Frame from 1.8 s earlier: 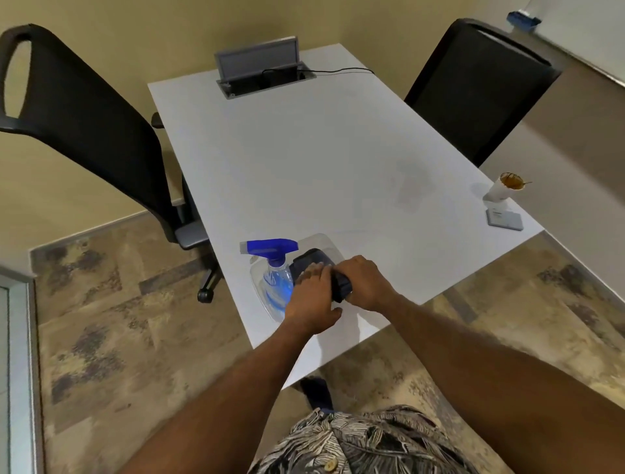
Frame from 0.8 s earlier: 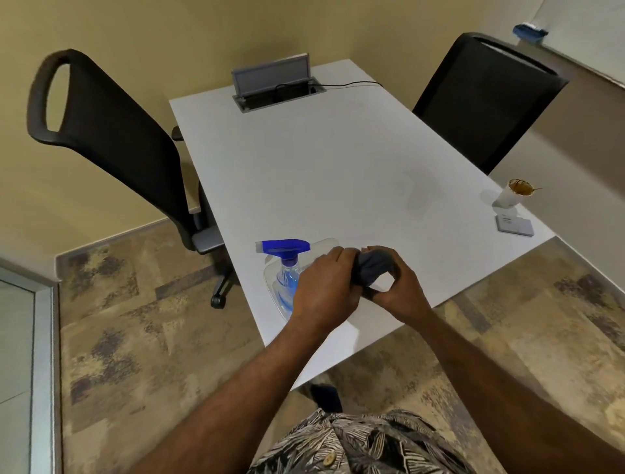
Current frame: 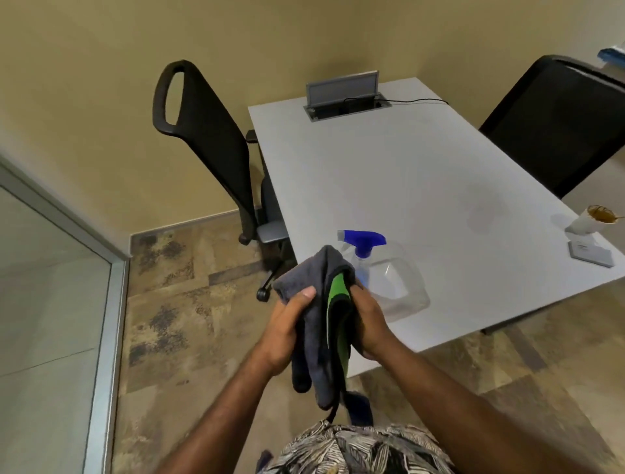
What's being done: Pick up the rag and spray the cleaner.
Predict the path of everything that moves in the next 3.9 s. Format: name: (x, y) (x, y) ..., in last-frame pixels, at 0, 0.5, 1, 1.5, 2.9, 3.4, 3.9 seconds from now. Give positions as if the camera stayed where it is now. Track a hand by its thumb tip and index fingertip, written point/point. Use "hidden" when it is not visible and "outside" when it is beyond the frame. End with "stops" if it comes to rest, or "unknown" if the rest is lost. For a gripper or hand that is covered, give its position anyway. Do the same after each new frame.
grey and green microfiber cloth: (320, 318) (263, 330) (238, 332) (219, 319) (210, 294) (196, 299) (185, 299)
spray bottle with blue trigger head: (359, 266) (359, 266) (359, 266) (359, 266) (337, 269) (310, 302) (315, 306)
left hand: (319, 288)/(324, 282) (210, 306)/(232, 307) (204, 344)/(224, 311) (187, 305)/(212, 288) (144, 279)/(192, 263) (128, 286)/(176, 265) (123, 284)/(172, 269)
right hand: (341, 281)/(327, 277) (320, 267)/(287, 284) (283, 278)/(281, 273) (357, 279)/(375, 268) (318, 238)/(311, 222) (271, 293)/(263, 268) (258, 302)/(257, 294)

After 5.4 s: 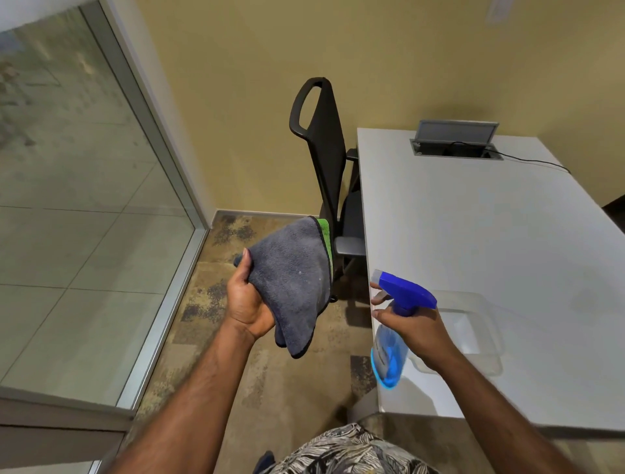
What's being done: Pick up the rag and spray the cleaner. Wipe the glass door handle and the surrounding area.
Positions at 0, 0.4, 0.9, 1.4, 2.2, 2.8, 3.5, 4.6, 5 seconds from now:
grey and green microfiber cloth: (291, 279) (293, 284) (295, 292) (274, 296) (68, 339) outside outside outside outside
spray bottle with blue trigger head: (394, 332) (403, 342) (406, 342) (425, 345) (425, 345) hidden hidden hidden hidden
left hand: (248, 249)/(287, 247) (250, 254)/(292, 253) (253, 265)/(295, 262) (228, 271)/(266, 265) (5, 340)/(65, 317) outside outside unknown
right hand: (375, 312)/(379, 299) (396, 328)/(399, 316) (403, 328)/(413, 309) (428, 403)/(446, 373) (109, 359)/(102, 328) outside outside outside outside

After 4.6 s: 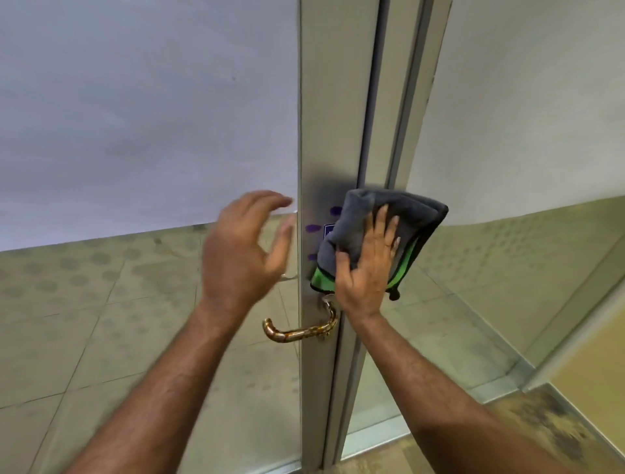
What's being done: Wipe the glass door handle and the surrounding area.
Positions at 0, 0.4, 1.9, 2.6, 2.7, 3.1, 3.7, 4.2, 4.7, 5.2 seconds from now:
grey and green microfiber cloth: (376, 237) (354, 239) (346, 245) (351, 276) (353, 267) (350, 272) (350, 247) (353, 259) (358, 265) (349, 228)
left hand: (288, 214)/(285, 197) (288, 207)/(287, 164) (277, 213)/(282, 172) (279, 212)/(285, 172) (278, 212)/(284, 171) (279, 211)/(284, 171) (277, 214)/(282, 173) (278, 213)/(283, 172) (278, 213)/(285, 174) (279, 213)/(281, 171)
right hand: (341, 245)/(378, 207) (322, 262)/(331, 219) (324, 271)/(327, 227) (340, 301)/(338, 261) (339, 293)/(343, 251) (336, 301)/(338, 259) (311, 259)/(346, 215) (338, 278)/(341, 237) (340, 283)/(345, 245) (296, 231)/(338, 190)

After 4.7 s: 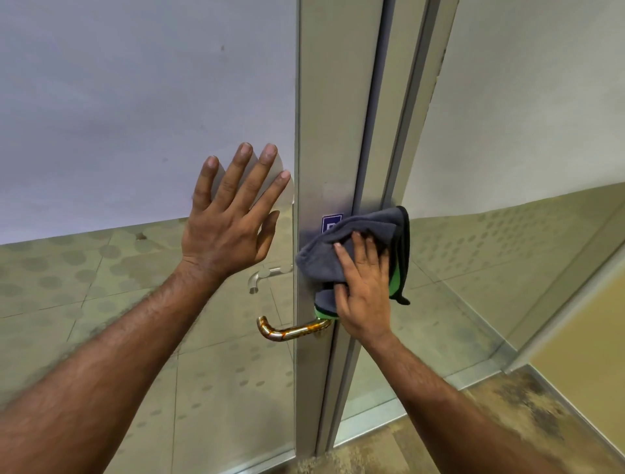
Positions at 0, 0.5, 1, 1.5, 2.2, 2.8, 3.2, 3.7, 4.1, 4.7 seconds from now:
grey and green microfiber cloth: (355, 256) (347, 218) (349, 220) (346, 222) (354, 215) (353, 226) (350, 249) (333, 238) (352, 230) (358, 237)
right hand: (336, 275)/(341, 235) (290, 222)/(335, 177) (305, 239)/(330, 190) (303, 239)/(329, 190) (320, 232)/(333, 182) (313, 240)/(329, 191) (330, 272)/(322, 238) (297, 263)/(298, 220) (314, 247)/(331, 196) (334, 259)/(337, 217)

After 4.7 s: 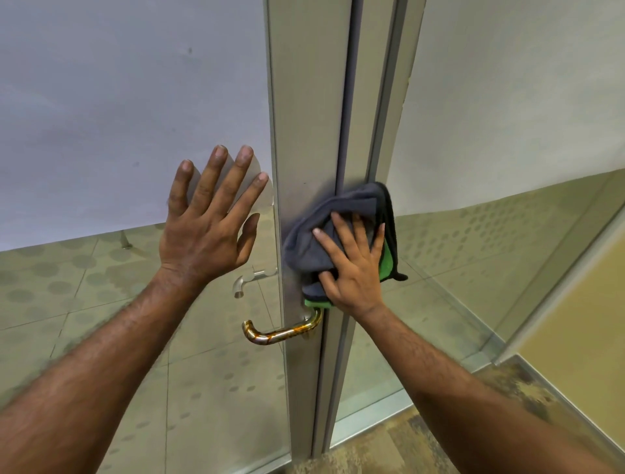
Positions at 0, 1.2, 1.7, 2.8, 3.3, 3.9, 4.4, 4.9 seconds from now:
grey and green microfiber cloth: (342, 240) (318, 262) (381, 273) (330, 343) (310, 351) (324, 354) (324, 361) (318, 358)
left hand: (251, 207)/(255, 161) (247, 207)/(254, 164) (246, 208)/(253, 164) (249, 241)/(257, 200) stops
right hand: (320, 263)/(320, 221) (307, 287)/(293, 260) (380, 263)/(384, 246) (336, 321)/(338, 300) (303, 341)/(303, 309) (326, 340)/(315, 309) (326, 354)/(316, 317) (315, 357)/(313, 322)

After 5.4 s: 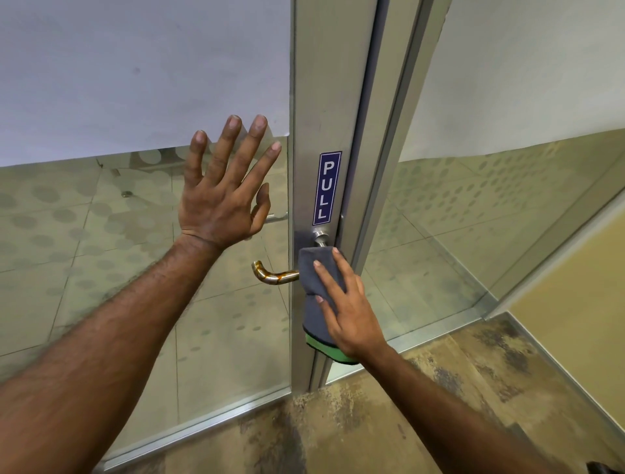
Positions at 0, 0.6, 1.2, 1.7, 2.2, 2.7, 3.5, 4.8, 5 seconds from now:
grey and green microfiber cloth: (323, 304) (313, 322) (323, 319) (334, 292) (294, 324) (327, 292) (292, 312) (322, 311) (313, 294)
right hand: (316, 294)/(317, 258) (340, 279)/(335, 258) (339, 280)/(332, 260) (320, 265)/(308, 243) (331, 273)/(304, 272) (316, 261)/(317, 239) (330, 267)/(312, 264) (315, 284)/(320, 253) (312, 252)/(316, 234)

